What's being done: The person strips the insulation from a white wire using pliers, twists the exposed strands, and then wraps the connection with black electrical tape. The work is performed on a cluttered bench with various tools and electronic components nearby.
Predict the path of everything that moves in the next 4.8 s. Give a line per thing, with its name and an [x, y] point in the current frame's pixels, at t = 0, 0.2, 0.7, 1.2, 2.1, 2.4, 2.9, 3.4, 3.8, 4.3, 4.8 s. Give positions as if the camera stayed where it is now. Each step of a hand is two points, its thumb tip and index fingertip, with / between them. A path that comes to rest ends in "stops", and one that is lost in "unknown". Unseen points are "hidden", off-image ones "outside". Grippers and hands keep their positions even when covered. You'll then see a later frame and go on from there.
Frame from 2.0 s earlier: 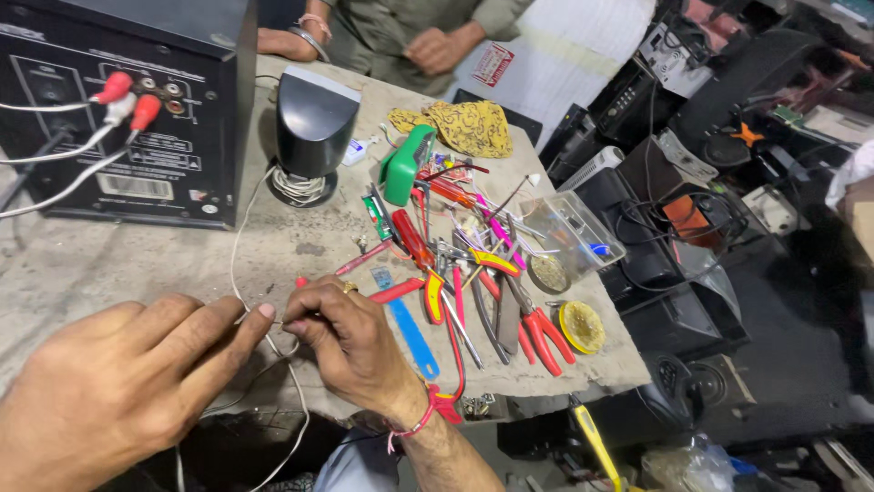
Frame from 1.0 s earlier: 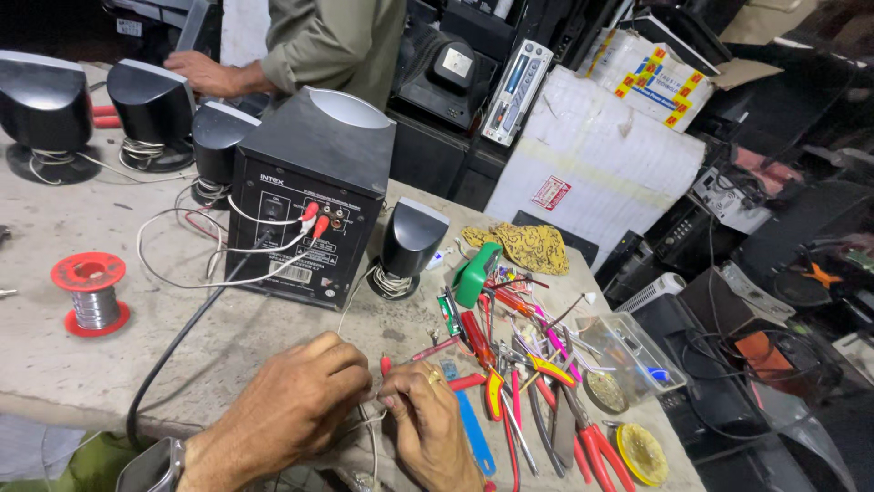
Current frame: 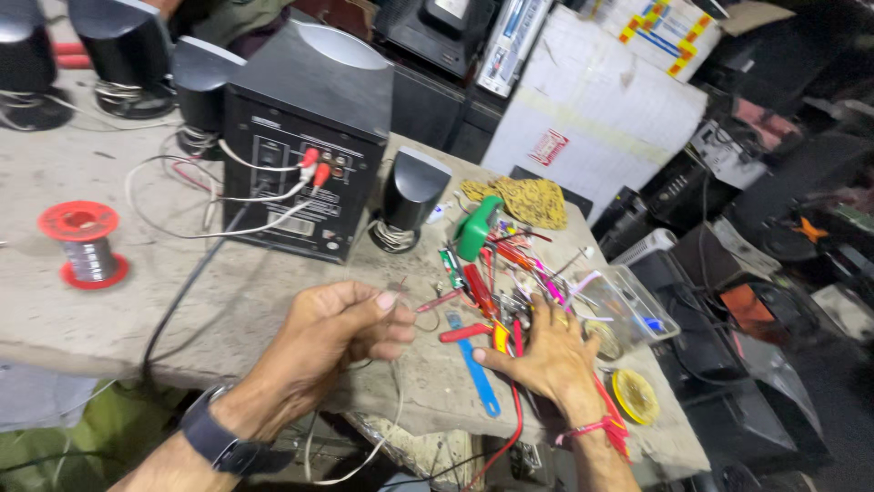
white wire with red plug: [396, 342] [368, 278] [388, 304] [390, 295] [365, 291] [358, 288] [359, 286] [455, 302] [443, 308] [451, 290] [390, 395]
red and yellow wire-stripping pliers: [505, 325] [498, 348] [522, 336] [432, 384] [401, 347] [390, 340] [374, 345] [545, 378] [589, 352] [530, 354] [541, 332]
left hand: [386, 299]/[394, 311] [383, 249]/[387, 254] [399, 295]/[401, 282] [383, 301]/[386, 285] [343, 317]/[350, 291] [335, 325]/[341, 297] [333, 323]/[335, 301] [256, 304]/[235, 301] [396, 287]/[399, 258] [473, 272]/[469, 268] [353, 409]/[378, 379]
right hand: [476, 361]/[543, 294] [483, 357]/[541, 288] [540, 356]/[527, 309] [447, 441]/[396, 386] [395, 393]/[366, 348] [387, 389]/[361, 345] [367, 401]/[370, 377] [537, 450]/[500, 359] [567, 364]/[597, 317] [532, 324]/[559, 298] [413, 400]/[428, 372]

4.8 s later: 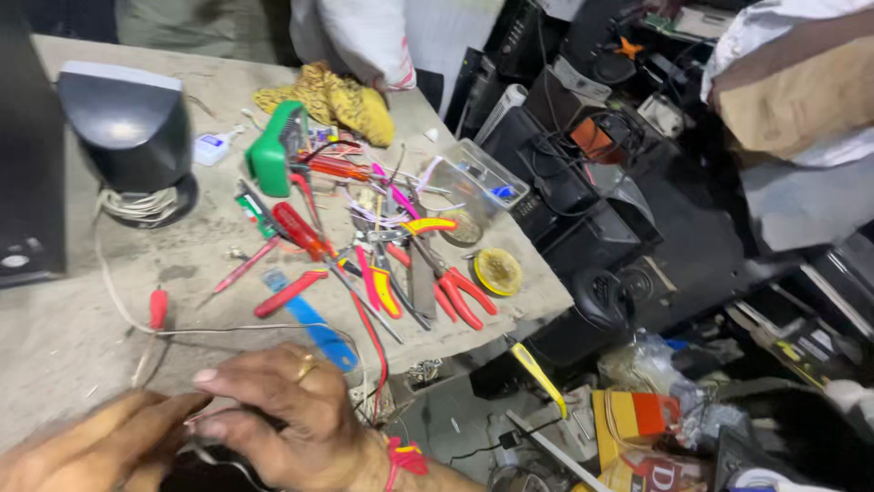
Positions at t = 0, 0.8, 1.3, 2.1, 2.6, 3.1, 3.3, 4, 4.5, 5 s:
white wire with red plug: [205, 410] [203, 380] [213, 374] [161, 375] [189, 400] [206, 386] [199, 390] [207, 385] [161, 376] [141, 391]
left hand: [184, 432]/[200, 386] [228, 401]/[239, 370] [197, 401]/[203, 382] [132, 392]/[150, 374] [153, 428]/[147, 403] [167, 410]/[171, 388] [165, 380]/[182, 368] [182, 401]/[194, 352] [140, 405]/[146, 362] [122, 416]/[126, 387]
right hand: [214, 418]/[212, 381] [233, 391]/[239, 367] [236, 364]/[270, 330] [176, 370]/[161, 356] [208, 397]/[203, 349] [225, 389]/[224, 350] [238, 386]/[233, 367] [244, 387]/[219, 376] [174, 388]/[185, 343] [148, 404]/[151, 356]

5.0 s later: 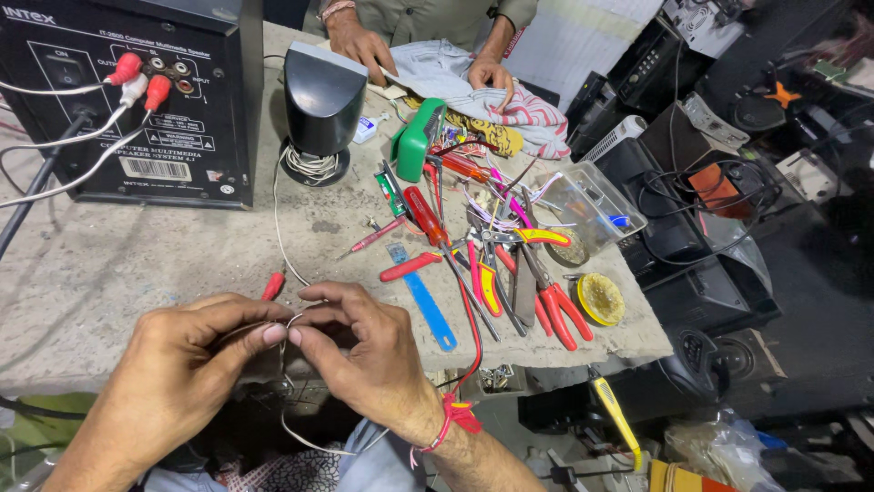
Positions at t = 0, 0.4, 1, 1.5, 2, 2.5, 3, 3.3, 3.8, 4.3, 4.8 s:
white wire with red plug: [291, 320] [291, 331] [268, 368] [280, 335] [276, 331] [282, 329] [288, 340] [289, 344] [290, 327] [271, 309] [270, 291]
red and yellow wire-stripping pliers: [494, 246] [494, 246] [494, 246] [489, 272] [560, 309] [444, 316] [336, 393] [335, 403] [335, 389] [308, 372] [305, 352]
left hand: [271, 337]/[276, 314] [250, 358]/[224, 332] [255, 361]/[254, 362] [268, 341]/[274, 341] [263, 338]/[276, 344] [268, 341]/[281, 346] [284, 354]/[290, 355] [285, 362]/[294, 365] [284, 339]/[294, 342] [275, 322]/[273, 316] [278, 303]/[261, 293]
right hand: [299, 332]/[308, 292] [299, 342]/[303, 293] [289, 382]/[324, 329] [473, 295]/[516, 211] [511, 304]/[589, 271] [394, 325]/[455, 263] [320, 456]/[330, 354] [320, 459]/[329, 380] [317, 460]/[322, 393] [291, 444]/[288, 377] [281, 420]/[280, 349]

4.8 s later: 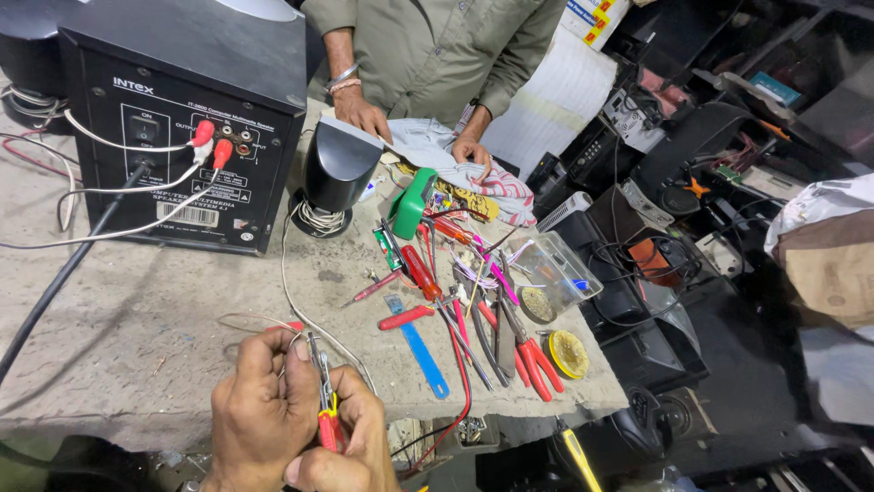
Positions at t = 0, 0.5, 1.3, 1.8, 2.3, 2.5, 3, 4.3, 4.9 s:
white wire with red plug: [296, 336] [290, 339] [287, 343] [285, 354] [285, 356] [280, 347] [280, 351] [270, 324] [263, 312]
red and yellow wire-stripping pliers: [326, 396] [324, 400] [319, 396] [306, 411] [341, 399] [323, 415] [308, 421] [560, 344] [314, 410]
left hand: [304, 349]/[288, 339] [295, 351]/[280, 338] [298, 361]/[284, 348] [294, 369]/[281, 354] [284, 370]/[273, 355] [278, 363]/[274, 353] [281, 368]/[275, 356] [273, 342]/[264, 337] [258, 323]/[272, 329]
right hand: [310, 462]/[302, 394] [301, 469]/[306, 382] [315, 468]/[299, 395] [288, 486]/[299, 379] [318, 473]/[320, 399] [304, 482]/[335, 378] [297, 477]/[318, 396] [531, 367]/[542, 318] [308, 438]/[339, 371]

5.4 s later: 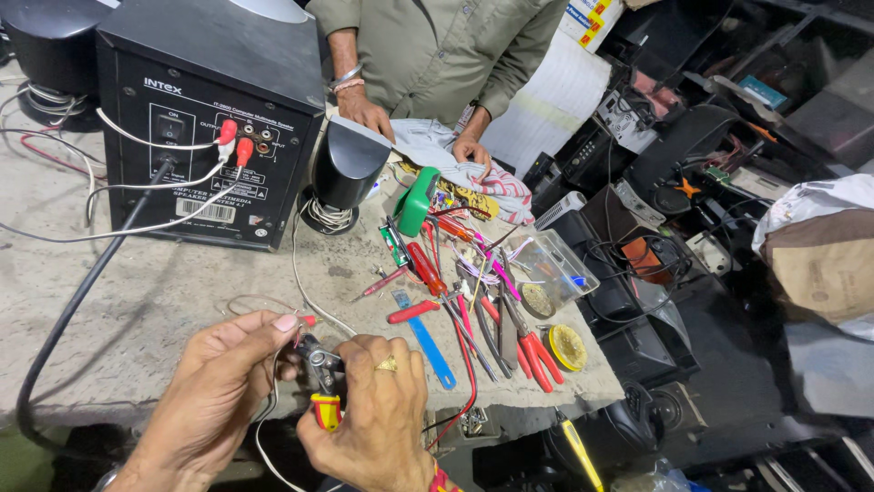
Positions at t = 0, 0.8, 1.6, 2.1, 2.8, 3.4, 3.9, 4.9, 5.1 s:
white wire with red plug: [296, 317] [295, 313] [297, 300] [302, 305] [305, 309] [319, 329] [311, 330] stops
red and yellow wire-stripping pliers: [324, 385] [320, 376] [476, 298] stops
left hand: [287, 325]/[300, 337] [283, 313]/[300, 320] [298, 313]/[302, 309] [297, 315]/[303, 310] [295, 320]/[304, 318] [314, 329]/[317, 323] [297, 337]/[301, 337] [292, 340]/[292, 339] [293, 344]/[293, 341]
right hand: [318, 405]/[338, 348] [311, 398]/[335, 356] [362, 328]/[391, 293] [316, 330]/[314, 309] [320, 329]/[322, 314] [317, 326]/[327, 334] [333, 337]/[343, 309] [330, 354]/[329, 315] [329, 354]/[320, 329]

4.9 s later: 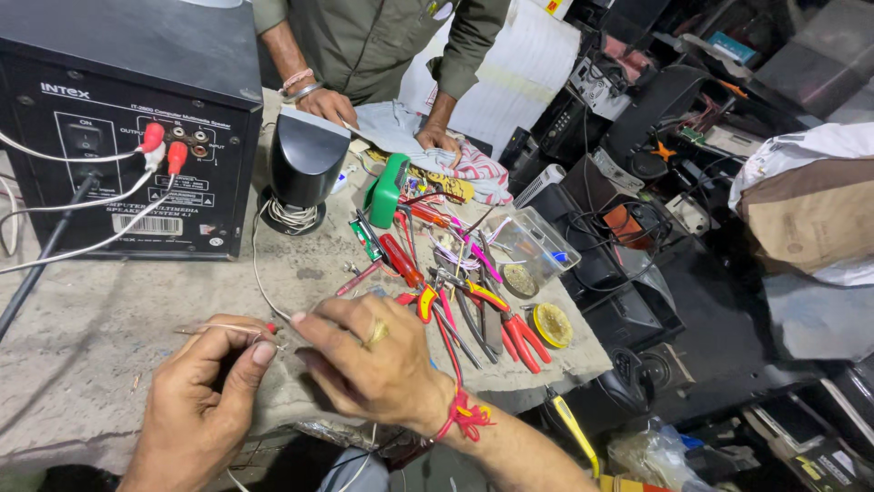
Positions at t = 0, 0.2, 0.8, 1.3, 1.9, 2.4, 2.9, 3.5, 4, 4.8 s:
white wire with red plug: [276, 343] [276, 340] [274, 343] [271, 339] [266, 342] [275, 349] [270, 353] [269, 347] [269, 352] [256, 359]
left hand: [265, 350]/[265, 349] [266, 353]/[267, 351] [260, 348]/[263, 344] [263, 346]/[267, 344] [258, 339]/[257, 340] [263, 355]/[260, 352] [259, 355]/[261, 355] [257, 355]/[259, 352] [255, 355]/[254, 351] [241, 356]/[241, 360]
right hand: [303, 362]/[297, 323] [303, 361]/[289, 338] [299, 359]/[298, 321] [299, 364]/[285, 343] [291, 357]/[284, 336] [277, 358]/[285, 348] [288, 364]/[297, 355] [288, 367]/[287, 348] [281, 373]/[284, 345] [277, 372]/[286, 363]

